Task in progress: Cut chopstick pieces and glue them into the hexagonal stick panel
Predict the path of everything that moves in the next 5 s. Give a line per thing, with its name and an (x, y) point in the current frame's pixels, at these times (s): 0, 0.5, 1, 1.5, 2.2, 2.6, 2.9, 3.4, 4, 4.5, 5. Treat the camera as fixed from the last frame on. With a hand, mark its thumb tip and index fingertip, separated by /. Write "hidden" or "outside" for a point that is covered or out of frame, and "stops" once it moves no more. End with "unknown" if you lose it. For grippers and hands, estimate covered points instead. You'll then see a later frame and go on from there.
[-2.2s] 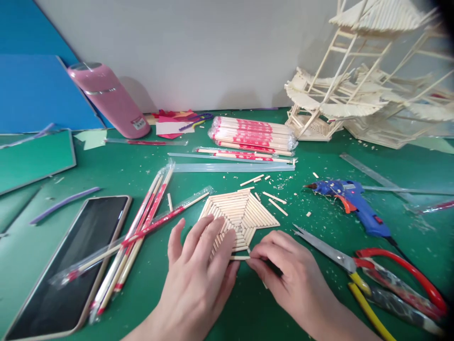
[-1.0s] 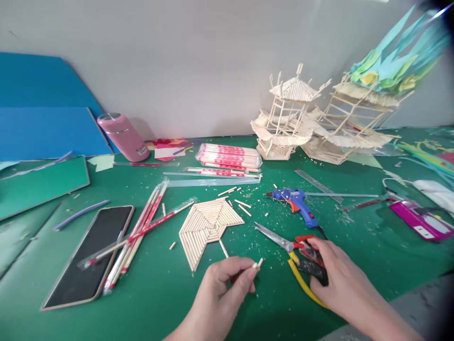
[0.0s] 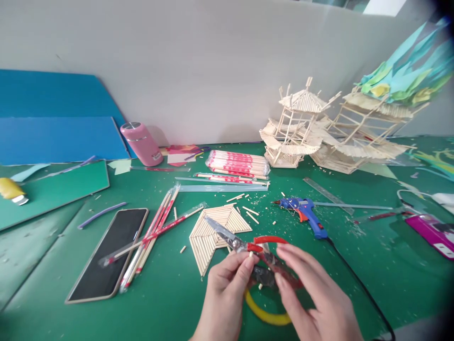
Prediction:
red and yellow handled scissors: (250, 256) (250, 256) (252, 263) (249, 264) (245, 258) (243, 259) (242, 259) (242, 257) (242, 251) (272, 249) (285, 293)
short wooden chopstick piece: (251, 256) (246, 259) (246, 264) (239, 260) (240, 257) (236, 253) (234, 251) (235, 250) (237, 250) (232, 251) (236, 263)
left hand: (257, 258)/(263, 257) (251, 263)/(256, 264) (252, 268)/(257, 278) (245, 263)/(248, 270) (243, 262)/(250, 263) (242, 258)/(248, 260) (238, 257)/(244, 254) (240, 254)/(247, 254) (242, 253)/(247, 251) (237, 254)/(245, 264) (236, 266)/(245, 270)
right hand: (286, 282)/(280, 254) (272, 271)/(271, 282) (286, 264)/(281, 259) (275, 281)/(278, 282) (267, 279)/(268, 235) (263, 275)/(266, 249) (262, 273)/(259, 253) (269, 267)/(261, 262) (250, 283)/(252, 246) (265, 268)/(269, 243) (289, 326)/(281, 272)

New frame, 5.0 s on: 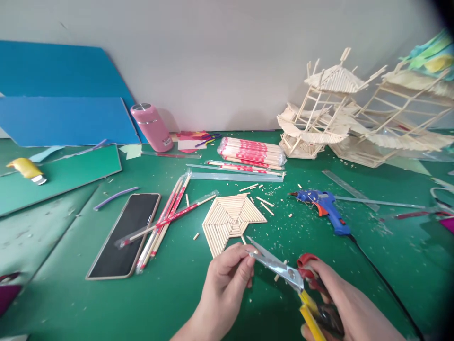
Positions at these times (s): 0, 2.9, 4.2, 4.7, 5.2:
red and yellow handled scissors: (302, 286) (315, 322) hidden (314, 298) (310, 296)
short wooden chopstick piece: (254, 254) (259, 288) (269, 274) (264, 269) (260, 265)
left hand: (256, 257)/(264, 261) (269, 296)/(277, 322) (274, 274)/(276, 282) (269, 271)/(270, 282) (265, 267)/(266, 280)
right hand: (307, 319)/(299, 265) outside/(312, 318) unknown

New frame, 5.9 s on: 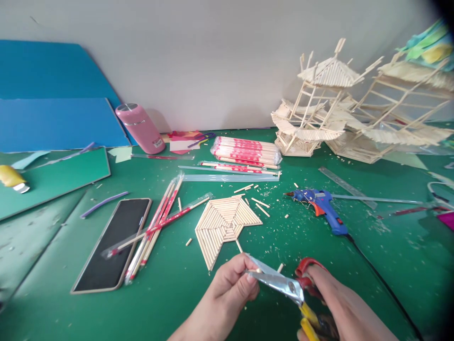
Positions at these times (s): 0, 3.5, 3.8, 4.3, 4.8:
red and yellow handled scissors: (304, 298) hidden (324, 258) (320, 255) (320, 255)
blue hot glue gun: (321, 202) (321, 202) (321, 202) (320, 202) (329, 198)
short wooden chopstick piece: (252, 272) (262, 283) (251, 259) (236, 248) (231, 245)
left hand: (254, 275)/(259, 286) (259, 277)/(266, 300) (252, 260)/(258, 271) (240, 249)/(241, 262) (231, 249)/(236, 256)

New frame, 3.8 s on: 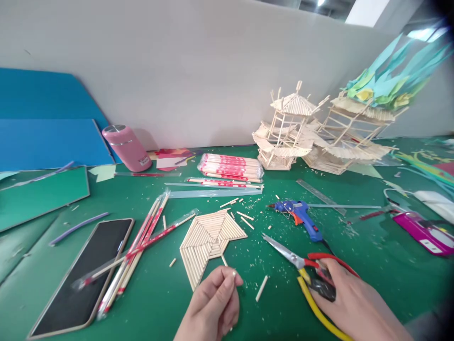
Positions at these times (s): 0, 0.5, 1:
short wooden chopstick piece: (234, 274) (219, 264) (216, 261)
left hand: (235, 275)/(241, 286) (222, 264)/(224, 278) (215, 265)/(220, 273)
right hand: (310, 283)/(314, 268) (310, 230)/(313, 219) (308, 222)/(306, 225)

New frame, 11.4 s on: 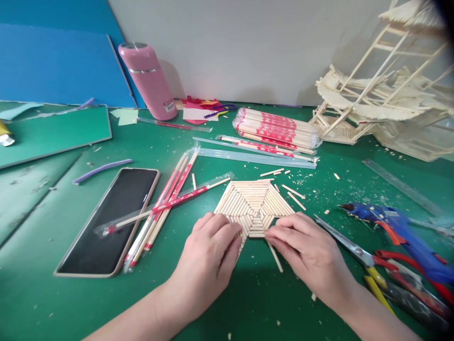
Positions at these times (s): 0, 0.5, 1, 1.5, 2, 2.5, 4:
left hand: (240, 238)/(247, 237) (241, 239)/(248, 240) (241, 240)/(248, 241) (241, 239)/(248, 241) (242, 238)/(249, 241) (243, 240)/(247, 241) (249, 231)/(251, 240)
right hand: (274, 238)/(264, 236) (274, 240)/(262, 235) (272, 241)/(261, 224) (264, 238)/(257, 239) (264, 238)/(257, 239) (263, 238)/(256, 240) (274, 235)/(267, 239)

